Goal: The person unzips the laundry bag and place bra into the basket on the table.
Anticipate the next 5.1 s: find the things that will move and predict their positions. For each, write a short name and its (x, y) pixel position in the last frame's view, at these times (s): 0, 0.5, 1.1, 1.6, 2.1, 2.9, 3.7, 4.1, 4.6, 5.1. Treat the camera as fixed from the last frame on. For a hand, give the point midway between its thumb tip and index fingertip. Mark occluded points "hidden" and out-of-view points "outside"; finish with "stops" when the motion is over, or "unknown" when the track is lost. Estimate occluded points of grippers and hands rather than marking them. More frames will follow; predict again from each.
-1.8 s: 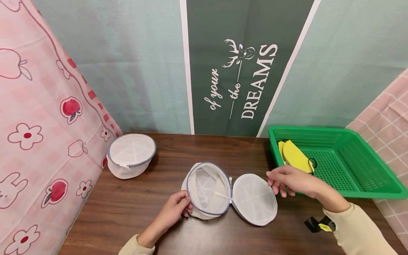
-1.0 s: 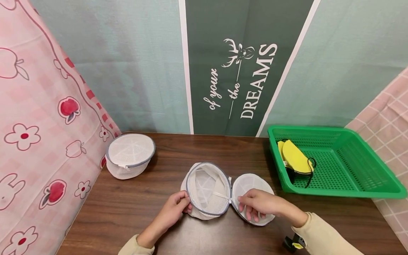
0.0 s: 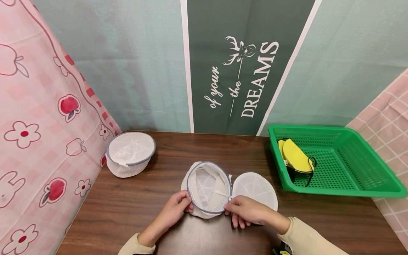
white mesh laundry bag with grey zipper: (212, 189) (212, 189) (213, 186) (213, 180) (213, 173) (213, 159) (212, 150) (212, 147) stops
left hand: (194, 205) (195, 206) (196, 203) (198, 197) (198, 190) (199, 174) (199, 164) stops
right hand: (230, 214) (231, 215) (233, 209) (235, 201) (234, 190) (234, 174) (233, 161) (232, 157) stops

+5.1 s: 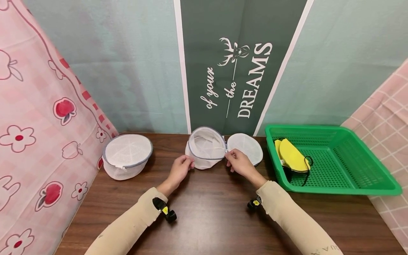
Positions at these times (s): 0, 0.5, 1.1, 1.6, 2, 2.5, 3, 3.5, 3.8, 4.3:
white mesh laundry bag with grey zipper: (127, 155) (127, 155) (127, 155) (127, 155) (127, 155) (129, 155) (131, 157) (139, 163) (145, 167) (154, 173)
left hand: (196, 162) (187, 163) (157, 163) (108, 163) (116, 169) (120, 168) (124, 171) (130, 178) (137, 184) (146, 192)
right hand: (232, 157) (235, 161) (237, 162) (237, 163) (238, 163) (238, 165) (238, 168) (233, 172) (230, 173) (225, 180)

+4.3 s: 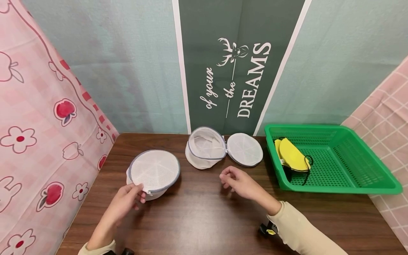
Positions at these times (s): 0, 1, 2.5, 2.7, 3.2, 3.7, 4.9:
white mesh laundry bag with grey zipper: (154, 173) (173, 184) (181, 187) (184, 187) (200, 188) (214, 187) (215, 187)
left hand: (146, 192) (165, 205) (161, 189) (165, 192) (180, 196) (193, 197) (195, 200)
right hand: (225, 179) (207, 190) (206, 191) (210, 190) (227, 187) (240, 181) (246, 177)

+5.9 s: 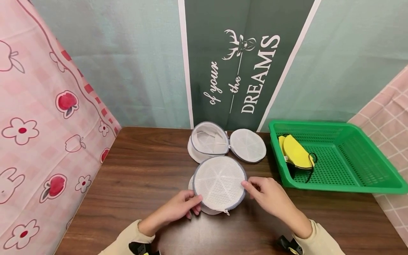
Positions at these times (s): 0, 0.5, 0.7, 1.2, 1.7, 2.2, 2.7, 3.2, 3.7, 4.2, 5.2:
left hand: (204, 205) (217, 211) (219, 212) (220, 211) (220, 211) (220, 209) (220, 208) (221, 209) (220, 212) stops
right hand: (251, 191) (251, 191) (250, 191) (247, 208) (236, 221) (236, 219) (236, 216) (237, 218) (239, 220) (239, 219) (252, 214)

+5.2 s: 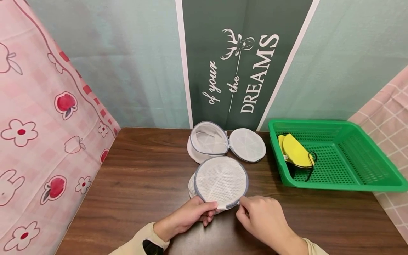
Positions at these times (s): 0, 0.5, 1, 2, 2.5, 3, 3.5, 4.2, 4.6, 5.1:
left hand: (221, 213) (221, 214) (221, 216) (218, 218) (218, 217) (216, 215) (211, 209) (214, 203) (219, 212) (226, 214)
right hand: (252, 214) (259, 209) (262, 203) (265, 191) (264, 191) (265, 194) (267, 203) (264, 210) (262, 213) (253, 216)

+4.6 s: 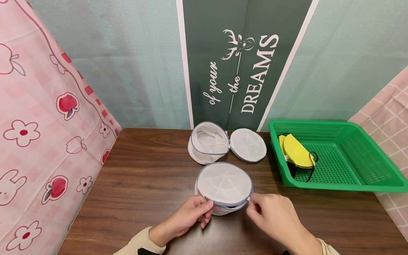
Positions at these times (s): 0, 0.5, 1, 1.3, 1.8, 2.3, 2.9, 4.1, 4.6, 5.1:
left hand: (220, 212) (226, 214) (226, 214) (225, 214) (224, 217) (223, 219) (222, 221) (220, 222) stops
right hand: (262, 212) (253, 216) (243, 220) unknown

